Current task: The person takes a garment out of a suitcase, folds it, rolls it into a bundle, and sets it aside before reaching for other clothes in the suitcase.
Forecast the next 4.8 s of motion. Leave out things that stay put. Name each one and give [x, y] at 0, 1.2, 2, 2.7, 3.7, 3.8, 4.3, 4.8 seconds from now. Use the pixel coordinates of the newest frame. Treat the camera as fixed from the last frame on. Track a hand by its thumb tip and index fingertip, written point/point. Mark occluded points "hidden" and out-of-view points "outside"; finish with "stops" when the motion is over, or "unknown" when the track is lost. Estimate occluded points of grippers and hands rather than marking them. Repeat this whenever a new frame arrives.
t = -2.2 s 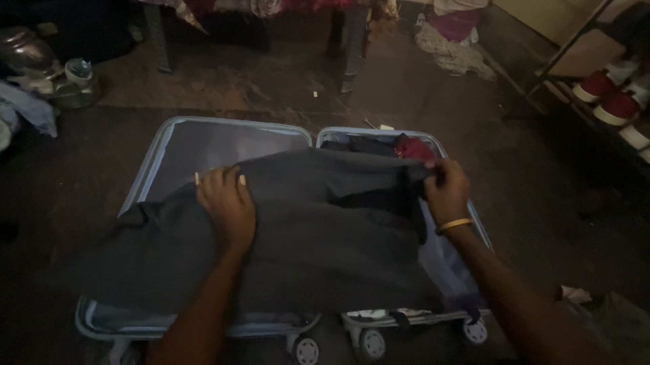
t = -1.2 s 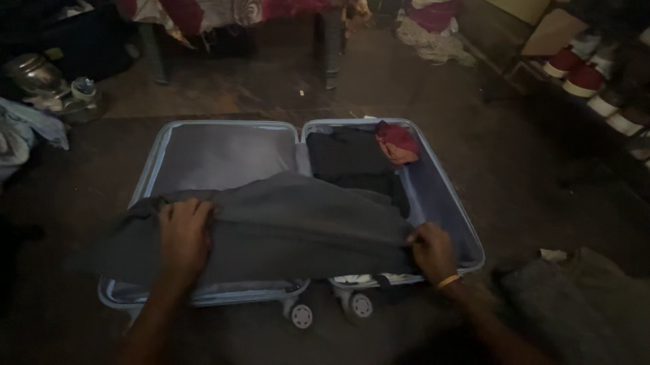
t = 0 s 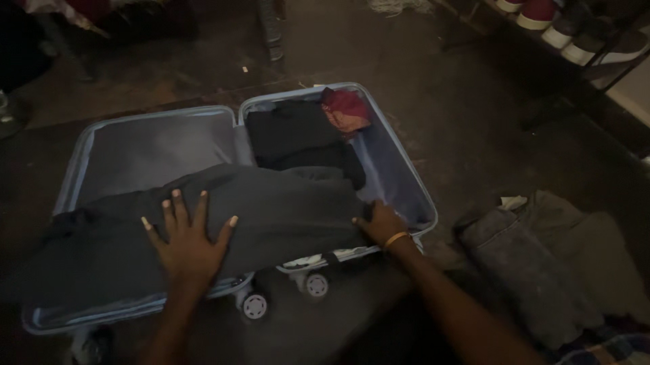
dark grey trousers: [208, 231] [201, 239] [193, 239] [201, 238] [175, 241] [176, 241] [181, 240] [171, 239]
left hand: [234, 222]/[201, 192] [350, 243]/[333, 221] [340, 232]/[317, 215] [352, 238]/[335, 213] [303, 205]/[288, 193] [308, 214]/[284, 197] [302, 203]/[292, 193] [301, 204]/[274, 175]
right hand: [355, 220]/[372, 206] [358, 220]/[371, 210] [341, 218]/[345, 192] [367, 196]/[348, 201] [309, 196]/[297, 186] [310, 203]/[304, 187] [309, 212]/[316, 188] [291, 215]/[313, 189]

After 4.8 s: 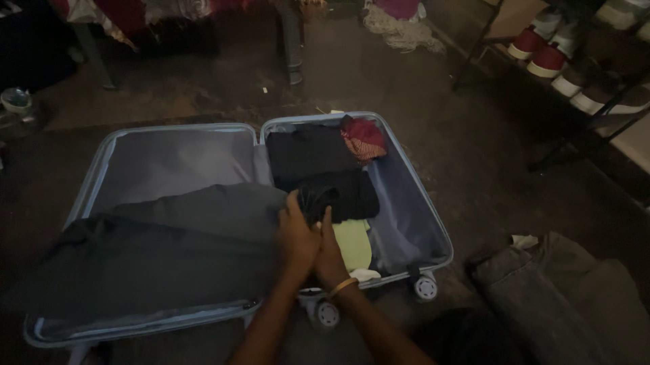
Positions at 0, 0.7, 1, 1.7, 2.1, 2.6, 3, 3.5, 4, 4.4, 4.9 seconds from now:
dark grey trousers: [188, 248] [183, 250] [181, 254] [177, 252] [180, 254] [189, 251] [226, 241] [224, 243] [228, 242] [223, 241] [221, 240]
left hand: [319, 223]/[294, 192] [317, 216]/[307, 192] [305, 204]/[301, 204] [327, 218]/[309, 201] [289, 212]/[284, 196] [283, 209]/[282, 195] [314, 209]/[310, 192] [355, 212]/[331, 195] [327, 214]/[311, 201] [340, 216]/[329, 214] [333, 216]/[298, 200]
right hand: [307, 233]/[329, 209] [298, 247]/[318, 215] [303, 249]/[324, 215] [299, 257]/[309, 233] [315, 243]/[318, 236] [308, 244]/[316, 227] [359, 220]/[364, 201] [344, 242]/[354, 215] [343, 261]/[348, 217] [334, 251]/[350, 226] [307, 269]/[325, 239]

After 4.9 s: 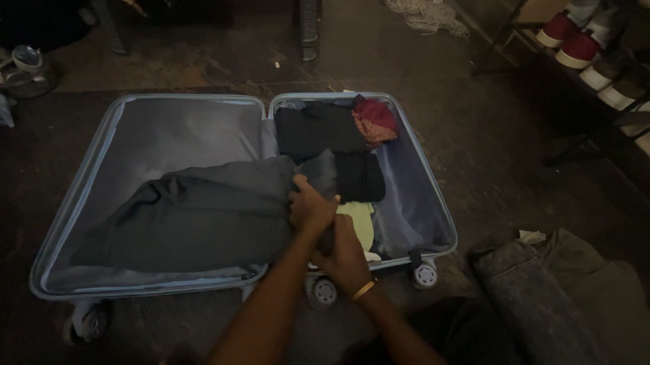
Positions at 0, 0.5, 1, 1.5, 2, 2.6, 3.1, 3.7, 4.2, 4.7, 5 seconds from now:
dark grey trousers: [221, 213] [219, 213] [219, 215] [215, 215] [216, 214] [211, 217] [208, 217] [217, 207] [210, 204] [220, 201] [216, 200]
left hand: [337, 197]/[301, 178] [314, 183]/[292, 173] [306, 178]/[278, 173] [293, 173]/[273, 168] [280, 157]/[248, 164] [299, 194]/[285, 167] [267, 193]/[263, 171] [239, 177]/[251, 165] [238, 170]/[233, 180] [220, 182]/[223, 183] [208, 185]/[195, 165]
right hand: [307, 248]/[326, 220] [309, 249]/[325, 217] [308, 234]/[318, 226] [306, 224]/[305, 220] [294, 235]/[309, 206] [295, 240]/[307, 214] [305, 202]/[295, 212] [274, 188]/[278, 180] [265, 196]/[265, 182] [228, 232]/[245, 194] [227, 238]/[245, 201]

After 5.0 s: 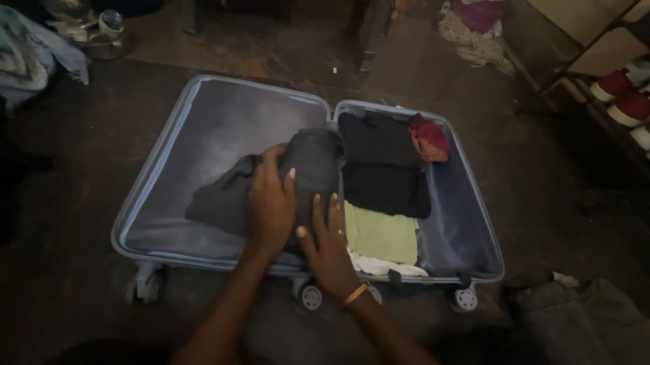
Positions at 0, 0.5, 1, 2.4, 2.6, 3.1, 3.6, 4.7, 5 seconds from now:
dark grey trousers: [295, 191] [291, 195] [301, 197] [298, 177] [292, 177] [270, 179] [254, 182] [274, 190] [278, 190]
left hand: [291, 175]/[280, 154] [317, 212]/[282, 161] [321, 214]/[285, 170] [281, 172]/[276, 176] [277, 169]/[267, 177] [265, 178]/[252, 194] [262, 203]/[266, 203] [251, 177]/[235, 166] [259, 170]/[235, 160]
right hand: [299, 229]/[318, 196] [321, 210]/[334, 196] [330, 206]/[340, 196] [297, 188]/[321, 165] [308, 182]/[304, 166] [271, 212]/[302, 167] [296, 224]/[293, 163] [331, 218]/[324, 174] [329, 218]/[322, 173]

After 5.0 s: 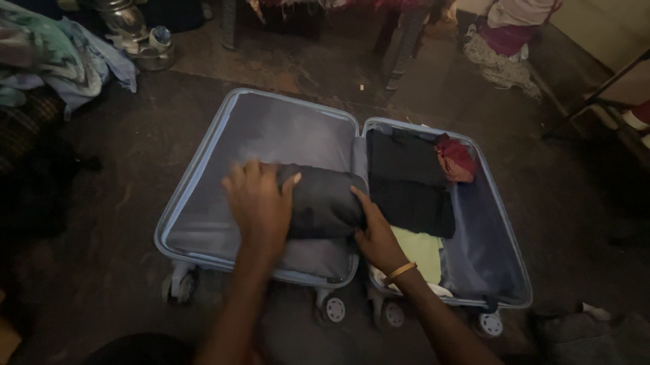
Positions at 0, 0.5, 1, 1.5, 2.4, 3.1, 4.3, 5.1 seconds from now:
left hand: [294, 181]/[272, 171] [274, 162]/[267, 169] [268, 170]/[242, 187] [257, 228]/[257, 192] [278, 184]/[266, 169] [294, 242]/[277, 212] [257, 213]/[268, 190] [232, 215]/[249, 194]
right hand: [356, 231]/[352, 187] [360, 235]/[360, 193] [361, 227]/[362, 187] [360, 233]/[363, 185] [324, 195]/[331, 168] [333, 242]/[337, 183] [358, 231]/[341, 183] [365, 228]/[341, 183]

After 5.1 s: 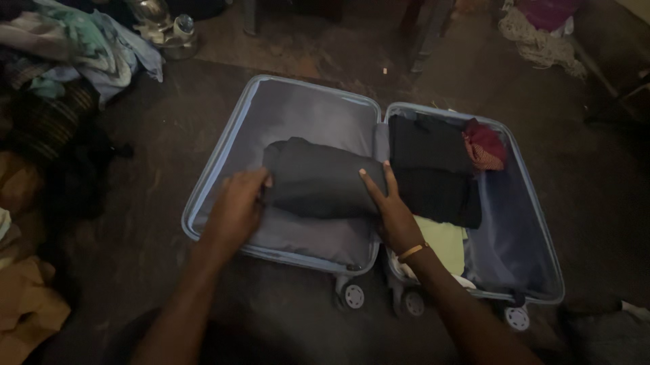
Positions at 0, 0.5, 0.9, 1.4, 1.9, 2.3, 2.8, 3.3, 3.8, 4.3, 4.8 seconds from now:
dark grey trousers: [323, 179] [326, 180] [321, 182] [321, 183] [324, 186] [325, 186] [330, 183] [339, 184] [349, 189] [351, 207] [343, 206]
left hand: [253, 200]/[269, 180] [322, 162]/[319, 144] [301, 169]/[297, 147] [293, 169]/[276, 154] [299, 167]/[274, 196] [305, 173]/[295, 172] [299, 170]/[300, 171] [300, 173]/[312, 175] [317, 192]/[312, 176] [298, 196]/[321, 184] [282, 198]/[309, 192]
right hand: [384, 216]/[360, 170] [381, 186]/[367, 153] [343, 173]/[347, 151] [365, 176]/[368, 161] [372, 181]/[380, 173] [373, 183]/[381, 175] [397, 177]/[382, 176] [411, 176]/[383, 177] [410, 196]/[391, 190] [407, 181]/[400, 179] [396, 201]/[389, 187]

